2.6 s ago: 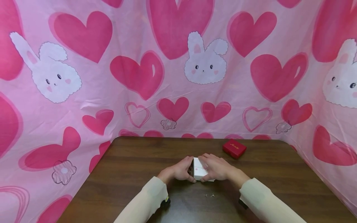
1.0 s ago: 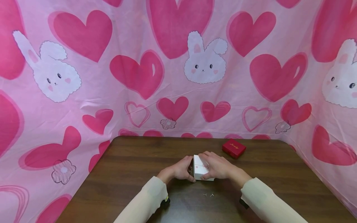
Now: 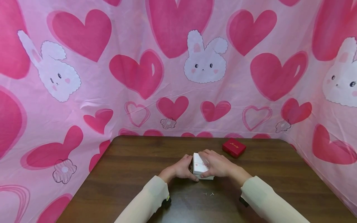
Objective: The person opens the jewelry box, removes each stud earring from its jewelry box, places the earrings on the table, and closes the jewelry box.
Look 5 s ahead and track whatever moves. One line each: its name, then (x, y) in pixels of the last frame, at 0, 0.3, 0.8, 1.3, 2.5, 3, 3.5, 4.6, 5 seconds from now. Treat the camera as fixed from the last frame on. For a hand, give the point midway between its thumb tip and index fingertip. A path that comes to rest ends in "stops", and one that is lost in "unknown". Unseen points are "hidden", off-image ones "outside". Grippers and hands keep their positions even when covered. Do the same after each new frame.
white jewelry box lid: (203, 164) (203, 163) (205, 164) (208, 165) (213, 165) (214, 164) (216, 164) (219, 164) (221, 164)
right hand: (199, 167) (200, 166) (202, 167) (205, 167) (210, 167) (211, 167) (213, 167) (216, 167) (218, 167)

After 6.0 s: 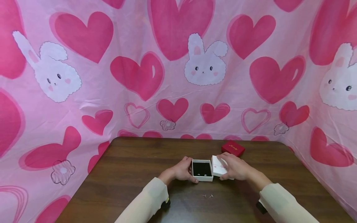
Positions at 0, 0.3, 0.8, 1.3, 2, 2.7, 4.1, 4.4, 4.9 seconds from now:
white jewelry box lid: (222, 167) (224, 166) (228, 166) (232, 168) (234, 169) stops
right hand: (219, 170) (221, 169) (225, 169) (229, 170) (232, 170) (232, 170) (232, 172) stops

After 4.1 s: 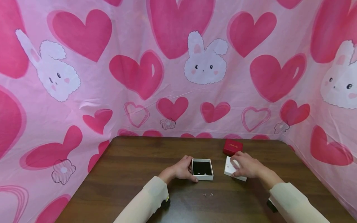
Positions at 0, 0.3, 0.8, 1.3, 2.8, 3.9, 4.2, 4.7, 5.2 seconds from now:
right hand: (232, 171) (231, 172) (230, 171) (230, 173) (213, 170) (205, 175) stops

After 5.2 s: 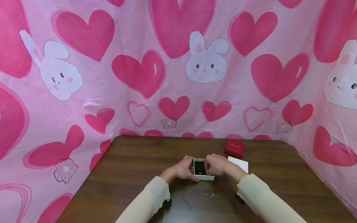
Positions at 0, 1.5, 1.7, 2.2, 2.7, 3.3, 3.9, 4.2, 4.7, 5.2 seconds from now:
silver stud earring: (207, 172) (207, 172) (207, 172) (208, 171) (209, 170) (214, 170) (214, 171) (215, 172) (215, 175) (216, 177)
right hand: (208, 175) (209, 175) (209, 175) (209, 174) (210, 173) (214, 172) (215, 173) (215, 175) (216, 178) (216, 179)

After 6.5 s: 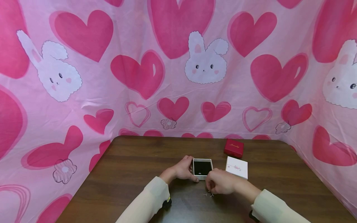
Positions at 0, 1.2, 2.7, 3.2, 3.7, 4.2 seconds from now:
right hand: (211, 194) (208, 195) (201, 175) stops

